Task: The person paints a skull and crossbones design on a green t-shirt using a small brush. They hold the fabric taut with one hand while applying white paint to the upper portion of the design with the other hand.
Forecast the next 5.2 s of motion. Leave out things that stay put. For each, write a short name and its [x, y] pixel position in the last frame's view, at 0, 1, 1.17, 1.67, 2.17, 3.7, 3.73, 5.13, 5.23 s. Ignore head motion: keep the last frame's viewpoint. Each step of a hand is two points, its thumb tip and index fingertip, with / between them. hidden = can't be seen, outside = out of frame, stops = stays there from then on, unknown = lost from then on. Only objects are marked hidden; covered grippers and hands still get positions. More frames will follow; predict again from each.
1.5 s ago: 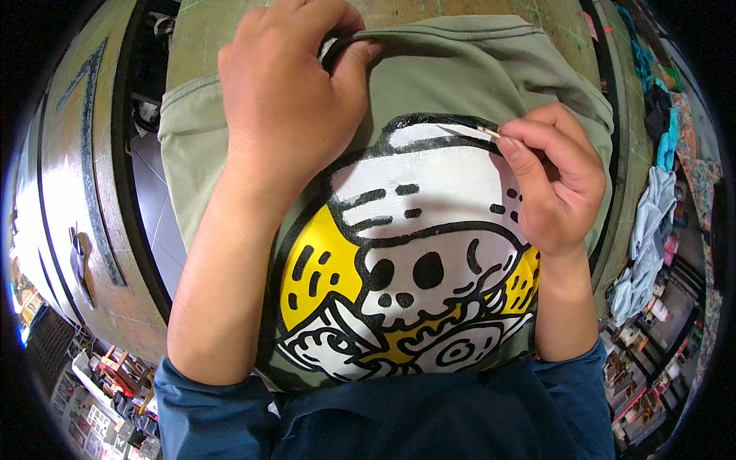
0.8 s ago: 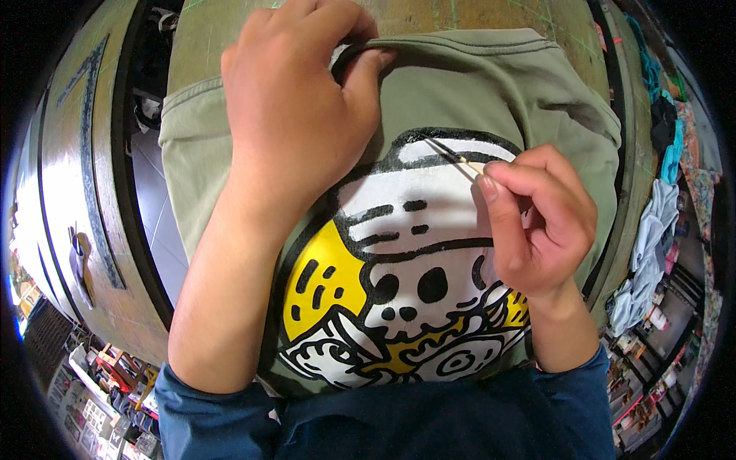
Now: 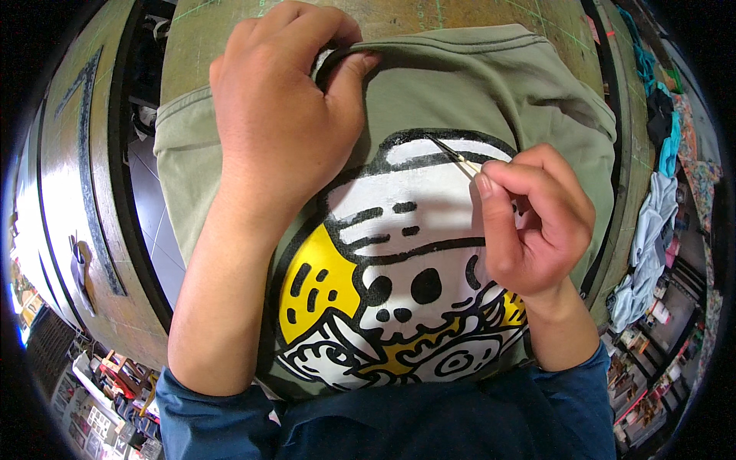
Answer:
small thin paintbrush: [467, 164] [477, 159] [478, 158] [484, 158] [482, 154] [472, 159] [471, 157] stops
right hand: [491, 180]/[488, 172] [500, 173]/[499, 162] [500, 173]/[498, 161] [507, 171]/[505, 158] [505, 163]/[506, 157] [491, 164]/[495, 157] [491, 164]/[494, 158] [489, 162]/[491, 156] [487, 161]/[489, 155]

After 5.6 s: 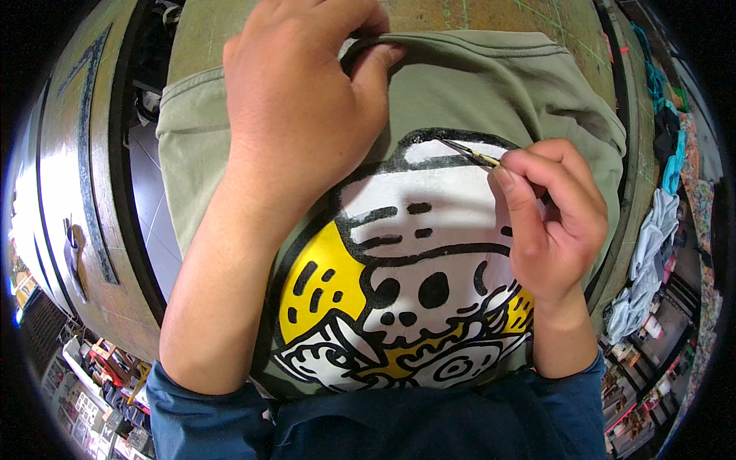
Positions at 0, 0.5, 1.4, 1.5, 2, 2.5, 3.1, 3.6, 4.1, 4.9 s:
small thin paintbrush: [485, 160] [486, 161] [546, 136] [553, 160] [501, 154] [487, 174] [454, 173] [445, 177] [445, 177] [454, 180]
green t-shirt with skull design: [414, 224] [414, 225] [417, 231] [422, 241] [408, 236] [408, 224] stops
left hand: [369, 55]/[368, 29] [370, 54]/[369, 28] [368, 39]/[372, 22] [370, 29]/[369, 14] [366, 46]/[369, 29] [374, 55]/[362, 34] stops
right hand: [504, 170]/[506, 162] [506, 170]/[508, 162] [554, 156]/[553, 148] [557, 168]/[559, 156] [527, 163]/[530, 146] [502, 183]/[506, 172] [477, 187]/[475, 178] [468, 190]/[468, 181] [467, 190]/[466, 182] [477, 192]/[477, 184]

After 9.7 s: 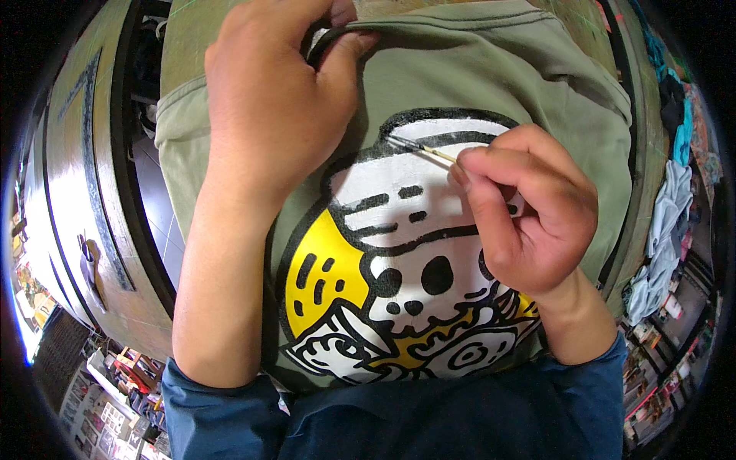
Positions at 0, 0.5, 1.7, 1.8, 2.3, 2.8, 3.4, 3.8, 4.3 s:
small thin paintbrush: [438, 153] [439, 153] [520, 87] [527, 80] [516, 126] [515, 127] [515, 125] [508, 126] [503, 124]
left hand: [352, 41]/[343, 26] [345, 42]/[335, 27] [369, 55]/[349, 34] [370, 55]/[350, 34] [355, 53]/[348, 32] [343, 55]/[344, 32] [340, 54]/[343, 30] [328, 50]/[340, 30] [326, 50]/[338, 28]
right hand: [469, 165]/[461, 155] [467, 165]/[457, 158] [531, 101]/[521, 87] [535, 92]/[528, 87] [536, 130]/[539, 137] [535, 131]/[537, 137] [533, 131]/[535, 136] [529, 129]/[531, 136] [526, 130]/[528, 136]

